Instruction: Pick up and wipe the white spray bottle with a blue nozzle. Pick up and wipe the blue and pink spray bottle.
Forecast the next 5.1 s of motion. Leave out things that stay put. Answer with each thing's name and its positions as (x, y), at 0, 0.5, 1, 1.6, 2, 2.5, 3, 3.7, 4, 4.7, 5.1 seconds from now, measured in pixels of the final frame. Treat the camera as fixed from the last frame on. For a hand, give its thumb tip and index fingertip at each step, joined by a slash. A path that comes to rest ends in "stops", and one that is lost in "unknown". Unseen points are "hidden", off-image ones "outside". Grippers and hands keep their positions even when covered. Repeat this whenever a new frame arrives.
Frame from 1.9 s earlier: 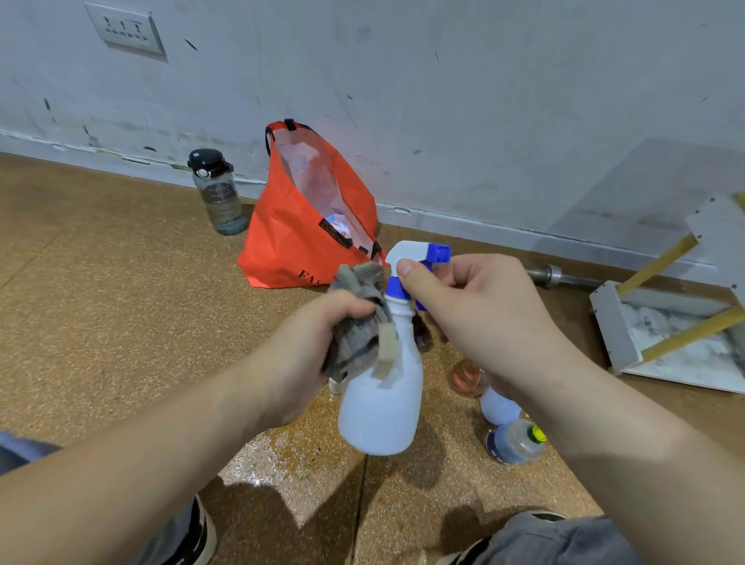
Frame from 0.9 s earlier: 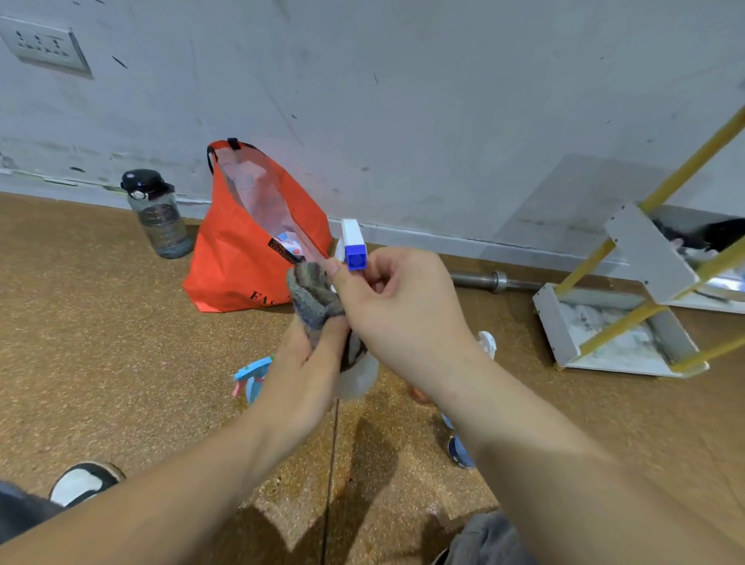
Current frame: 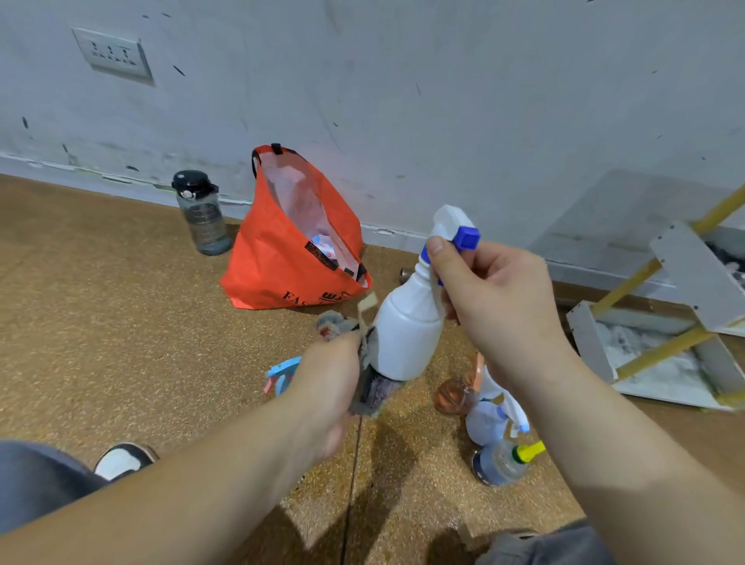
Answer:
white spray bottle with blue nozzle: (414, 309) (393, 276) (390, 370) (421, 335) (433, 332) (495, 393) (612, 416) (532, 401) (534, 415) (543, 420) (543, 420)
gray striped cleaning cloth: (363, 367) (370, 317) (373, 319) (397, 329) (383, 392) (425, 403) (491, 406) (487, 387) (475, 389) (309, 410) (239, 358)
left hand: (365, 334)/(382, 341) (411, 346)/(401, 309) (390, 340)/(380, 343) (425, 349)/(417, 327) (387, 404)/(389, 402) (430, 393)/(437, 398) (501, 419)/(498, 419) (493, 407)/(497, 406) (481, 410)/(479, 411) (304, 434)/(304, 436) (248, 375)/(240, 371)
right hand: (431, 232)/(443, 284) (371, 279)/(412, 331) (378, 273)/(427, 326) (409, 259)/(442, 312) (443, 266)/(471, 320) (515, 330)/(542, 387) (633, 371)/(661, 411) (542, 394)/(543, 399) (540, 417)/(552, 425) (353, 379)/(371, 386) (306, 374)/(305, 380)

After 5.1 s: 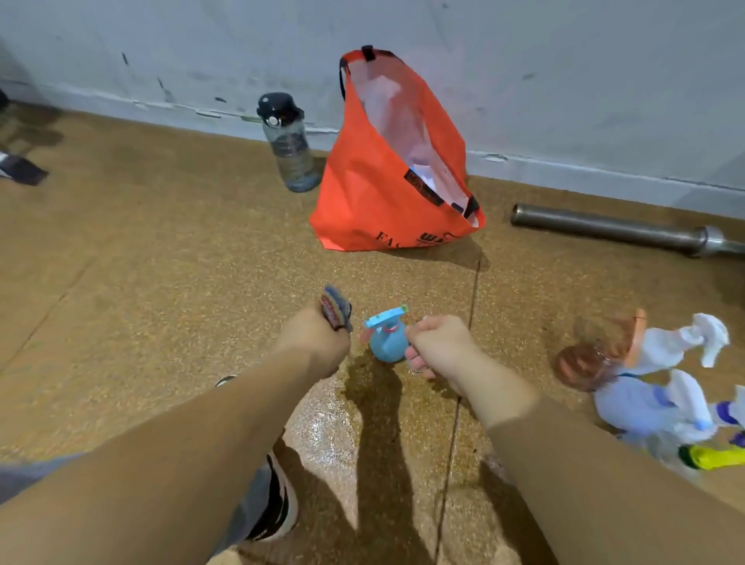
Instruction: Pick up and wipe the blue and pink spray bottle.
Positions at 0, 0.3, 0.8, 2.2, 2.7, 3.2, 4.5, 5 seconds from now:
gray striped cleaning cloth: (336, 309) (371, 311) (371, 283) (533, 249) (518, 271) (606, 335) (546, 318) (498, 337)
blue and pink spray bottle: (388, 337) (389, 337) (397, 344) (472, 361) (462, 378) (503, 407) (596, 451) (600, 407)
left hand: (347, 328)/(337, 323) (380, 328)/(371, 323) (378, 308)/(366, 317) (529, 248)/(541, 285) (505, 237)/(510, 301) (589, 312)/(597, 273) (580, 304)/(542, 296) (507, 343)/(549, 304)
right hand: (408, 331)/(407, 336) (394, 319)/(392, 322) (391, 325)/(404, 315) (501, 347)/(503, 355) (494, 397)/(508, 388) (540, 376)/(501, 375) (532, 353)/(525, 349) (536, 345)/(538, 347)

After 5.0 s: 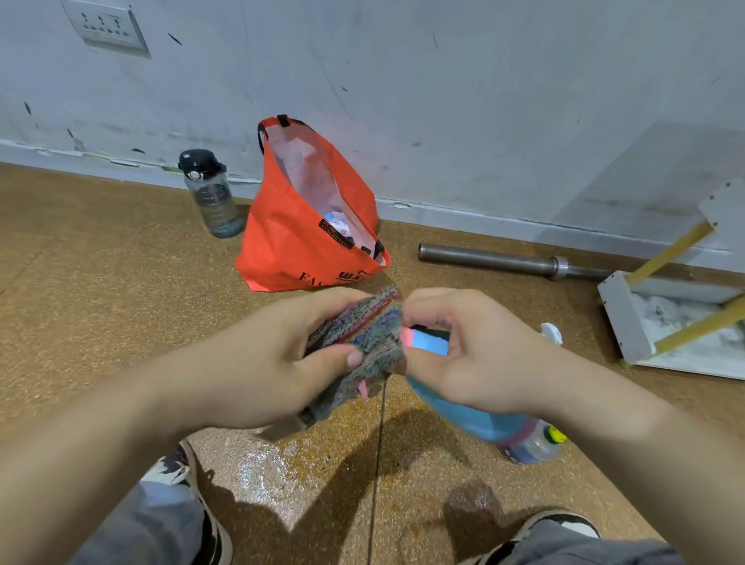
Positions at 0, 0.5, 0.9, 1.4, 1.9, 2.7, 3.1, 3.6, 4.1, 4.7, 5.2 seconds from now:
gray striped cleaning cloth: (356, 347) (381, 331) (287, 264) (369, 316) (399, 294) (392, 317) (333, 272) (358, 301) (361, 297) (350, 322) (366, 314)
blue and pink spray bottle: (456, 396) (436, 404) (443, 380) (434, 402) (434, 404) (442, 427) (419, 378) (371, 399) (399, 355) (393, 331) (396, 321)
left hand: (361, 351)/(387, 322) (384, 313)/(357, 331) (280, 225)/(310, 255) (370, 297)/(357, 315) (385, 287)/(387, 298) (387, 313)/(402, 294) (307, 223)/(337, 289) (355, 259)/(381, 293) (348, 245)/(364, 304) (374, 293)/(378, 327) (367, 283)/(382, 308)
right hand: (386, 351)/(391, 353) (385, 349)/(377, 346) (393, 322)/(429, 339) (371, 342)/(377, 348) (383, 340)/(400, 355) (377, 345)/(384, 357) (395, 299)/(437, 329) (386, 297)/(387, 325) (419, 263)/(435, 303) (422, 243)/(427, 278) (424, 241)/(419, 267)

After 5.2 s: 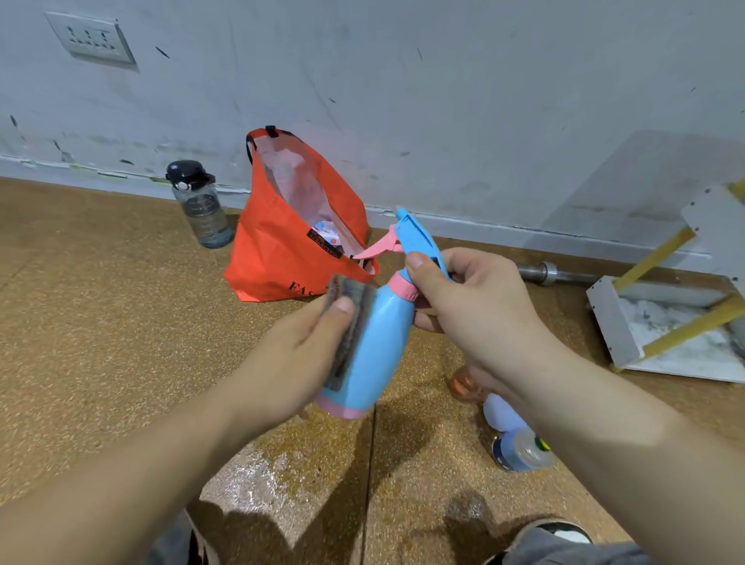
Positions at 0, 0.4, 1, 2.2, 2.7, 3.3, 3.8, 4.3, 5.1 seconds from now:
gray striped cleaning cloth: (348, 326) (380, 317) (320, 354) (329, 338) (336, 301) (301, 336) (293, 359) (365, 307) (372, 334)
blue and pink spray bottle: (378, 332) (377, 354) (386, 302) (390, 303) (393, 298) (365, 300) (356, 324) (382, 369) (402, 301)
left hand: (348, 294)/(365, 319) (394, 339)/(391, 285) (338, 300)/(357, 311) (333, 305)/(346, 302) (353, 296)/(360, 277) (322, 292)/(337, 304) (323, 299)/(336, 318) (377, 320)/(356, 258) (388, 384)/(396, 316)
right hand: (404, 252)/(401, 278) (385, 270)/(380, 293) (418, 241)/(404, 251) (426, 242)/(412, 265) (428, 238)/(418, 260) (432, 229)/(415, 251) (416, 250)/(416, 279) (385, 264)/(421, 319) (447, 225)/(426, 260)

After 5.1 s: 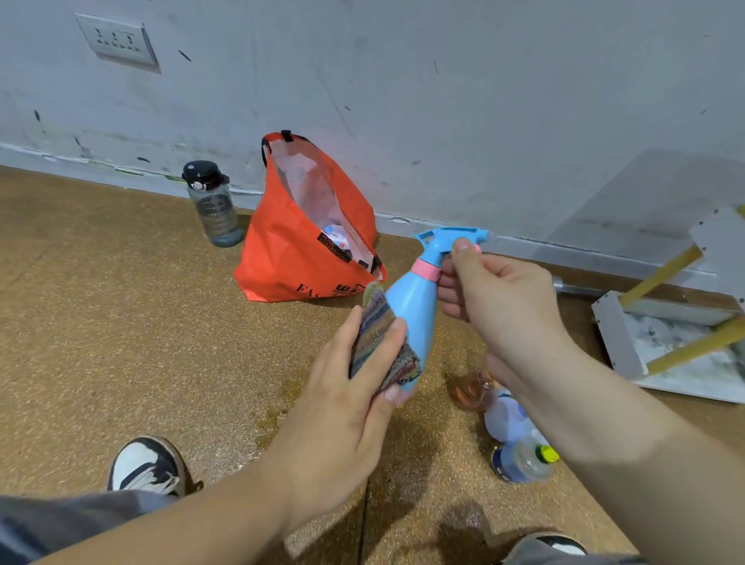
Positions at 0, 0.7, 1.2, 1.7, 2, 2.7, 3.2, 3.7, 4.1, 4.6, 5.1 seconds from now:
gray striped cleaning cloth: (382, 340) (335, 368) (332, 369) (329, 371) (396, 326) (327, 386) (352, 304) (347, 362) (344, 340) (360, 363) (389, 301)
blue and pink spray bottle: (412, 309) (390, 317) (379, 337) (382, 342) (403, 364) (388, 368) (386, 368) (390, 365) (379, 360) (405, 323) (393, 359)
left hand: (396, 389)/(406, 324) (345, 320)/(360, 322) unknown
right hand: (459, 237)/(436, 270) (454, 247)/(432, 276) (417, 268)/(402, 275) (406, 269)/(395, 281) (391, 287)/(390, 308) (408, 283)/(402, 287) (405, 287)/(415, 315) (400, 295)/(393, 298) (400, 301)/(413, 314) (421, 279)/(413, 276) (403, 294)/(389, 286)

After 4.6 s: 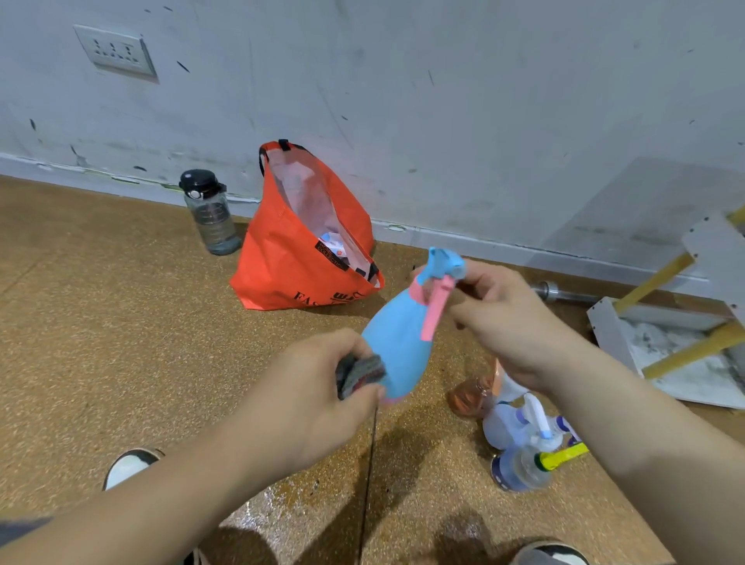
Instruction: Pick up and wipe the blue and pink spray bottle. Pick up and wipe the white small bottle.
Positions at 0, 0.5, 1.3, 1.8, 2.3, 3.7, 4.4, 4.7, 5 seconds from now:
gray striped cleaning cloth: (361, 373) (389, 310) (383, 405) (425, 421) (426, 427) (398, 481) (292, 473) (301, 458) (300, 457)
blue and pink spray bottle: (405, 332) (395, 368) (442, 356) (469, 349) (516, 398) (485, 461) stops
left hand: (385, 384)/(371, 370) (388, 326)/(389, 271) (387, 360)/(392, 383) (414, 358)/(439, 362) (433, 379)/(438, 377) (415, 444)/(411, 438) (311, 451)/(299, 444) (310, 434)/(304, 433) (307, 432)/(304, 430)
right hand: (421, 288)/(413, 285) (404, 303)/(390, 296) (447, 289)/(439, 289) (527, 292)/(516, 299) (550, 355)/(555, 354) (502, 481)/(510, 469) (365, 425)/(367, 428) (350, 418)/(351, 400) (354, 410)/(357, 404)

